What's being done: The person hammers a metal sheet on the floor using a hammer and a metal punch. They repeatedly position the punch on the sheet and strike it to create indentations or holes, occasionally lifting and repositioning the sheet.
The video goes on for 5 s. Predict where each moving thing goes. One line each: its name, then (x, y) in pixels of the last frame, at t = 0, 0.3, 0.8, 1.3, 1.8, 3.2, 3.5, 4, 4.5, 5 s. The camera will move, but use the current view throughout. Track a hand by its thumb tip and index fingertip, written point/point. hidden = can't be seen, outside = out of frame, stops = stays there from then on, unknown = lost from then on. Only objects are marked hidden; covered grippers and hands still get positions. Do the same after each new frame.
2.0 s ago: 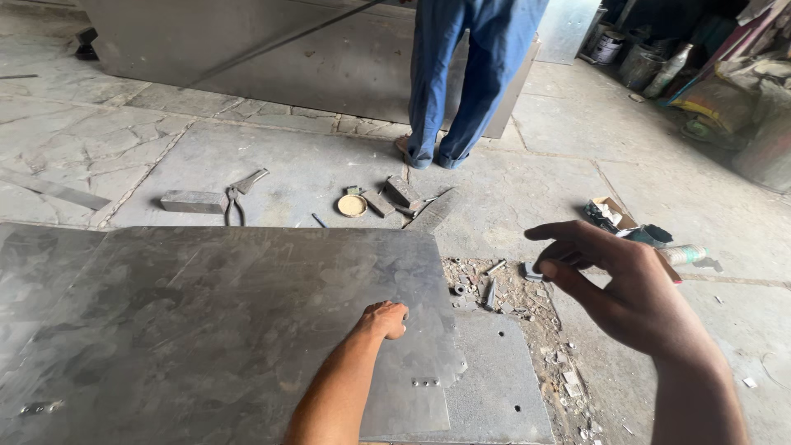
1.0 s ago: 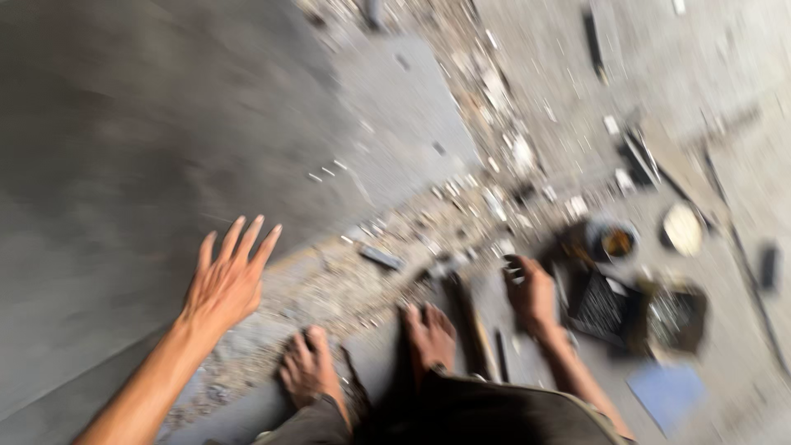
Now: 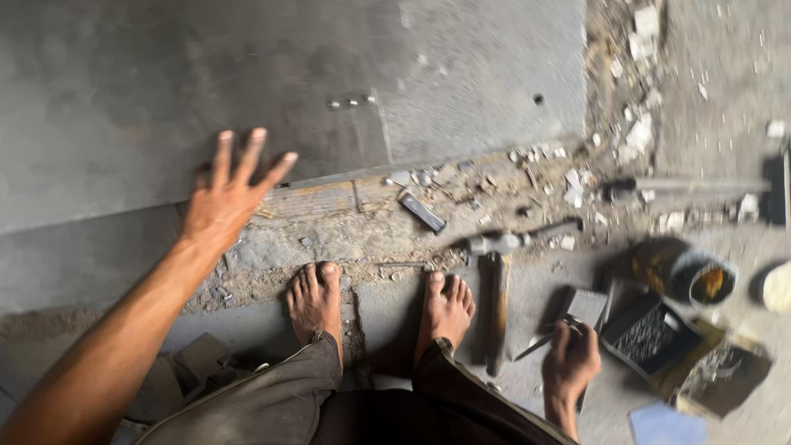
notched metal sheet with rivets: (185, 93) (140, 101) (176, 130) (162, 133) (162, 133) (162, 133) (162, 133) (264, 117) (236, 124) (217, 132)
steel rod chisel: (541, 342) (552, 294) (483, 208) (339, 123) (335, 109) (351, 119) (347, 189) (523, 356) stops
left hand: (218, 187)/(288, 155) (198, 147)/(266, 102) (226, 206)/(284, 175) (359, 189)/(338, 111) (365, 193)/(343, 107) (353, 204)/(330, 119) (358, 201)/(331, 116) (301, 233)/(319, 159) (298, 212)/(316, 169) (319, 233)/(344, 183)
right hand: (563, 323)/(568, 319) (594, 294)/(592, 294) (558, 217)/(551, 212) (391, 118)/(398, 117) (358, 116)/(362, 113) (391, 117)/(385, 116) (380, 210)/(374, 211) (529, 319)/(538, 316) (477, 226)/(471, 210) (474, 208)/(465, 195)

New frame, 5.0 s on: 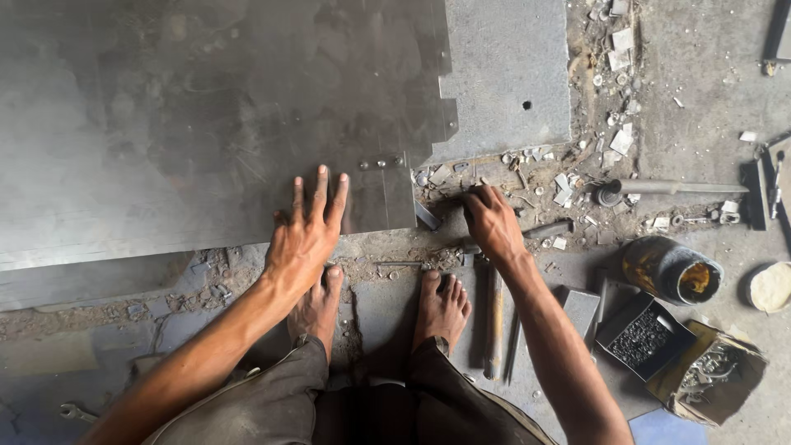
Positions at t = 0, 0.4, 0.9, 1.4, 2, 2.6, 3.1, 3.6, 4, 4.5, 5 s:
notched metal sheet with rivets: (216, 124) (210, 117) (206, 114) (205, 109) (208, 110) (208, 110) (227, 118) (243, 111) (237, 106) (222, 106) (223, 114)
ball-peen hammer: (493, 309) (493, 309) (493, 309) (491, 280) (431, 166) (469, 202) (541, 229) (541, 229) (541, 229) (541, 229) (497, 206)
left hand: (315, 226)/(340, 177) (321, 227)/(342, 174) (325, 225)/(341, 175) (389, 177)/(390, 103) (390, 175)/(391, 90) (391, 173)/(381, 88) (358, 195)/(397, 169) (371, 222)/(413, 186) (380, 226)/(416, 190) (371, 212)/(419, 167) (390, 211)/(419, 168)
right hand: (470, 205)/(461, 191) (395, 181)/(393, 180) (394, 175)/(395, 173) (484, 315)/(514, 287) (443, 221)/(459, 181) (465, 252)/(487, 217) (461, 203)/(465, 188) (432, 177)/(429, 170) (428, 165)/(426, 160) (495, 207)/(510, 193) (494, 248)/(516, 212)

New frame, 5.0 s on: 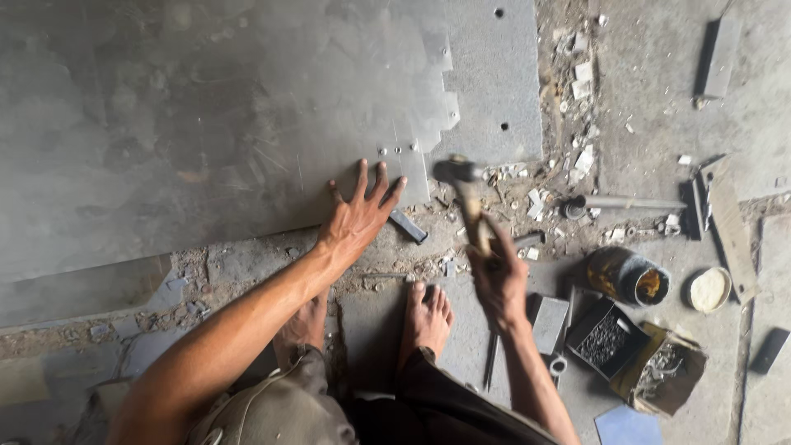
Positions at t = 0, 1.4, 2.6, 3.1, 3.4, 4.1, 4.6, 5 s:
notched metal sheet with rivets: (216, 124) (183, 139) hidden hidden hidden hidden hidden hidden
scratched metal sheet with corner tab: (87, 293) (87, 293) (87, 293) (87, 293) outside outside outside outside
ball-peen hammer: (472, 213) hidden hidden hidden hidden hidden (443, 353) (443, 353)
left hand: (373, 220)/(401, 179) (232, 237)/(246, 245) unknown
right hand: (471, 251)/(489, 217) (485, 114)/(505, 94) outside (292, 235)/(285, 228) (298, 235)/(292, 229) (286, 212)/(274, 208) (256, 193)/(278, 202) (440, 208)/(450, 208)

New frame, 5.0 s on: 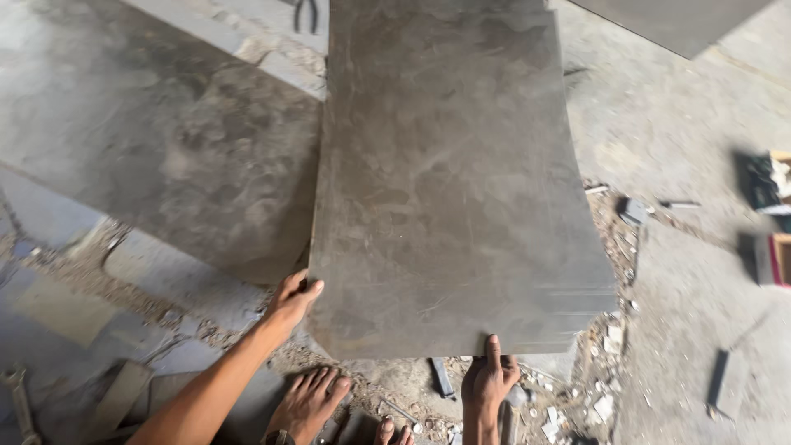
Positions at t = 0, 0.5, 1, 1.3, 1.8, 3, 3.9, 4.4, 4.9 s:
scratched metal sheet with corner tab: (451, 173) (470, 223) (423, 210) (410, 224) (379, 237) stops
ball-peen hammer: (512, 414) (512, 414) (559, 440) outside outside outside outside (614, 402) outside
thin metal punch: hidden (401, 419) (401, 419) (401, 419) (401, 419) (474, 339) (516, 297) (527, 311) (492, 400)
left hand: (321, 282)/(307, 271) (329, 247)/(324, 227) (334, 300)/(388, 287) (304, 289)/(357, 283) (405, 401)/(419, 399) (487, 353)/(490, 352) (525, 302)/(526, 302) (528, 315)/(530, 310) (502, 408)/(497, 407)
right hand: (494, 339)/(499, 344) (471, 355)/(464, 355) outside outside outside outside outside (578, 444)/(606, 421) outside

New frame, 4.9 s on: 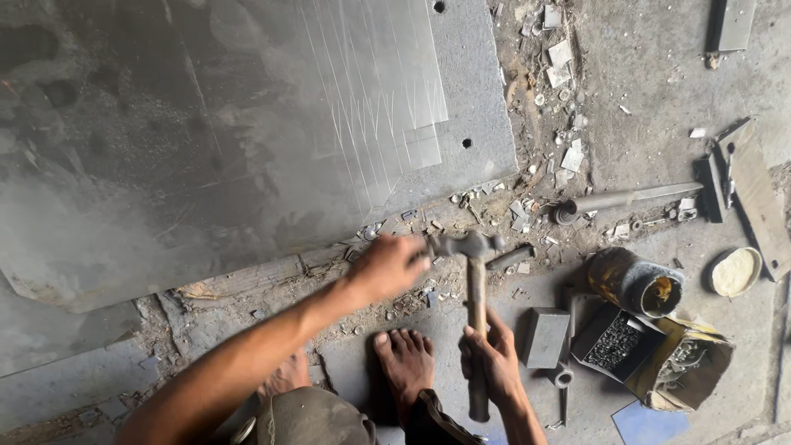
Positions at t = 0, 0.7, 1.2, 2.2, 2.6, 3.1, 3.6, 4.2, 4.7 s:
ball-peen hammer: (476, 303) (500, 275) (500, 275) (468, 297) (471, 277) (447, 250) (487, 298) (453, 160) (435, 162)
thin metal punch: (418, 253) (429, 313) (449, 305) (344, 143) (352, 141) (338, 144) (384, 307) stops
left hand: (427, 260)/(424, 259) (405, 294)/(409, 294) (439, 306)/(429, 312) (340, 155)/(344, 152) (349, 160)/(351, 160) (331, 166)/(338, 166) (374, 221)/(389, 217) (368, 186)/(390, 99) (368, 184)/(390, 99)
right hand: (465, 328)/(463, 303) (480, 271)/(481, 261) (497, 320)/(500, 309) (459, 330)/(461, 293) (460, 333)/(481, 287) (438, 300)/(456, 251) (478, 327)/(490, 296) (464, 202)/(479, 163) (450, 199)/(462, 164)

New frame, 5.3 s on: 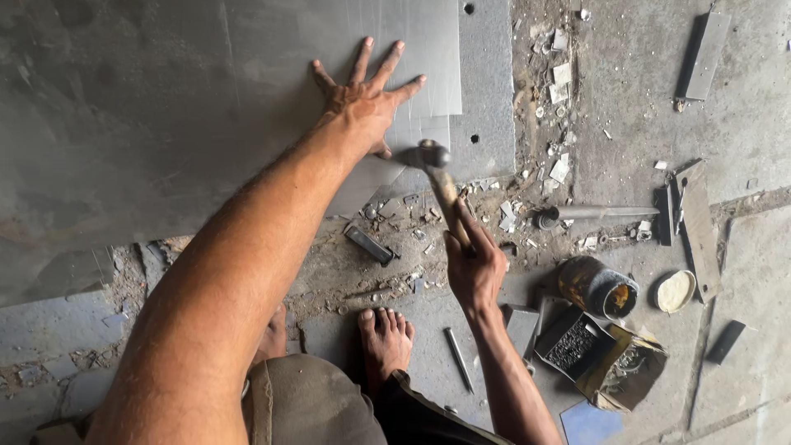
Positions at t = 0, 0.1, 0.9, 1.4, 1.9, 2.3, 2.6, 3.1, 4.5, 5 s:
ball-peen hammer: (446, 198) (438, 200) (409, 226) (464, 276) (464, 276) (464, 276) (464, 276) (458, 279) (496, 194) (526, 184)
left hand: (382, 168)/(419, 82) (389, 172)/(419, 81) (383, 165)/(422, 77) (406, 171)/(419, 74) (416, 165)/(418, 62) (410, 162)/(420, 64) (423, 171)/(422, 73) (427, 177)/(417, 72) (426, 184)/(420, 80) (433, 178)/(418, 66)
right hand: (451, 237)/(466, 208) (444, 235)/(458, 202) (425, 270)/(433, 241) (471, 174)/(482, 148) (444, 136)/(453, 130) (436, 134)/(445, 132) (436, 141)/(449, 135) (448, 309)/(467, 292) (470, 215)/(491, 170) (486, 224)/(524, 186)

